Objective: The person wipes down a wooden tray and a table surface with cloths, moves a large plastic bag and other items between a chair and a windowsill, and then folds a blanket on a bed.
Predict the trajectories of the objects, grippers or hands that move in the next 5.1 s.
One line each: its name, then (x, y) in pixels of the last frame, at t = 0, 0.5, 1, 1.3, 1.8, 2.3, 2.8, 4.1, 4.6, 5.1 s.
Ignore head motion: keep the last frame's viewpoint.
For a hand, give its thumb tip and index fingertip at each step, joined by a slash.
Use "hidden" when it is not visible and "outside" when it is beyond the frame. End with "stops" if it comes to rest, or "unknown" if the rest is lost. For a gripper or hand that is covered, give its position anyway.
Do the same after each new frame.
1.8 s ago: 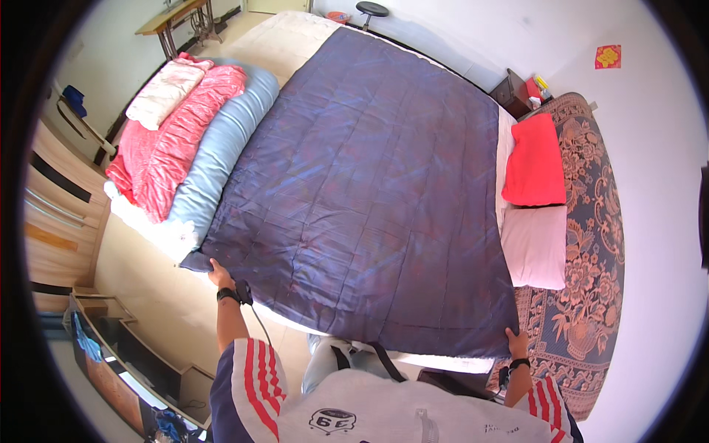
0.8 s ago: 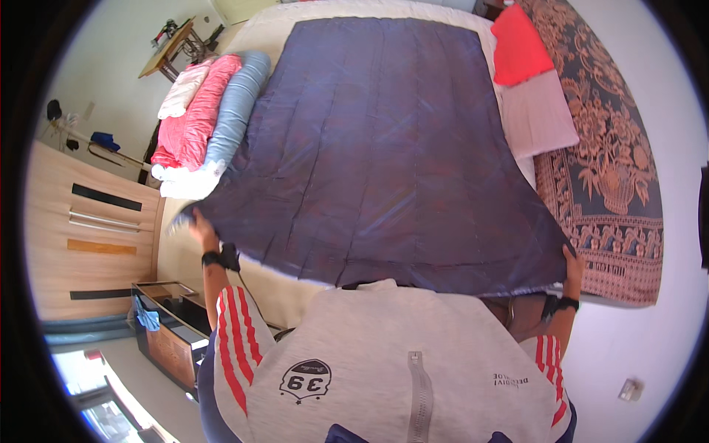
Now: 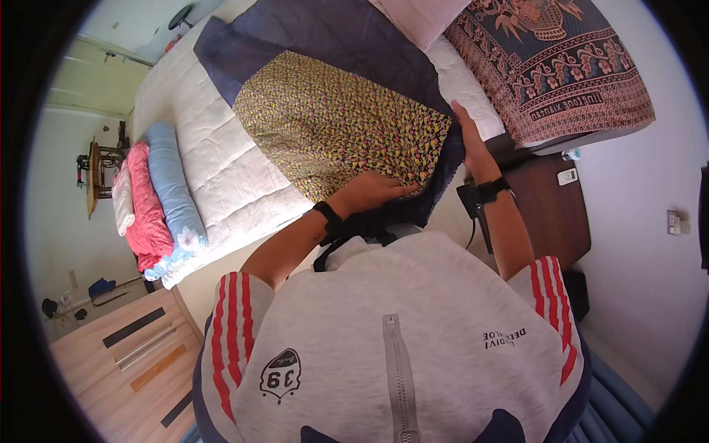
navy blanket with yellow floral panel: (330, 89) (329, 89) (327, 82) (337, 79) (332, 91) (316, 95) (299, 118) outside (303, 90) (327, 104)
left hand: (389, 190)/(416, 183) (421, 171)/(421, 158) (421, 161)/(415, 162) (430, 164)/(437, 153) (423, 176)/(428, 163) (376, 229)/(341, 209) (354, 237)/(332, 224) unknown
right hand: (457, 100)/(437, 109) (438, 125)/(431, 130) (449, 155)/(440, 152) (472, 152)/(459, 153) (424, 151)/(429, 141) (437, 113)/(433, 111) (450, 85)/(442, 87) unknown

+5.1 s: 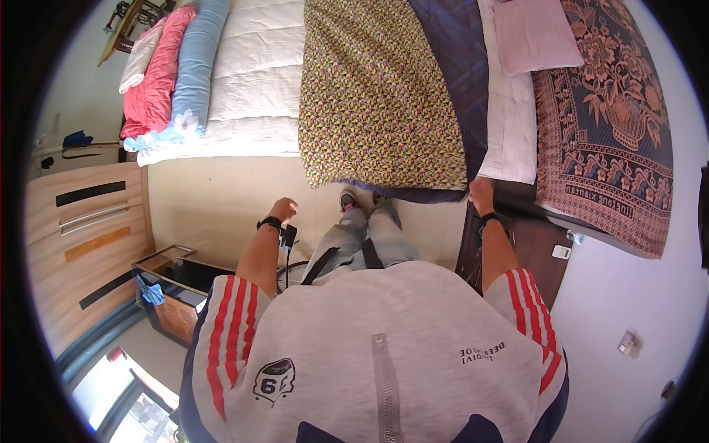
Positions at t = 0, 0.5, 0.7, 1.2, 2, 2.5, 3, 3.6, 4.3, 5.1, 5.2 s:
navy blanket with yellow floral panel: (393, 66) outside stops
left hand: (294, 207)/(298, 204) (297, 194)/(299, 193) (259, 233)/(262, 232) (239, 273)/(242, 275) (170, 257)/(172, 256) (108, 163)/(110, 159) (107, 143)/(110, 143) (121, 45)/(125, 44) (149, 2)/(150, 3) outside outside
right hand: (473, 180)/(475, 185) (445, 184)/(451, 187) (376, 162)/(383, 166) (226, 139)/(230, 138) (136, 131)/(139, 131) (148, 131)/(152, 130) (134, 68)/(135, 70) (160, 58)/(161, 58) outside outside outside

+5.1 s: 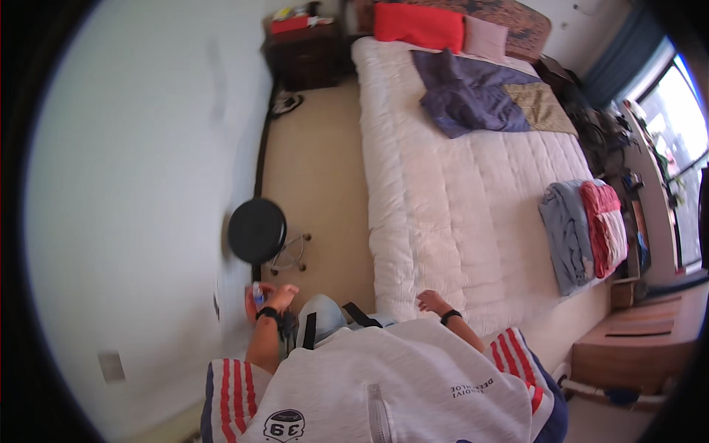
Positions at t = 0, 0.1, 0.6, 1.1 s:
left hand: (293, 293)/(298, 291) (274, 285)/(280, 283) (297, 171)/(295, 176) (378, 99)/(376, 103)
right hand: (418, 295)/(415, 299) (399, 275)/(398, 279) (415, 215)/(414, 219) (427, 156)/(441, 157)

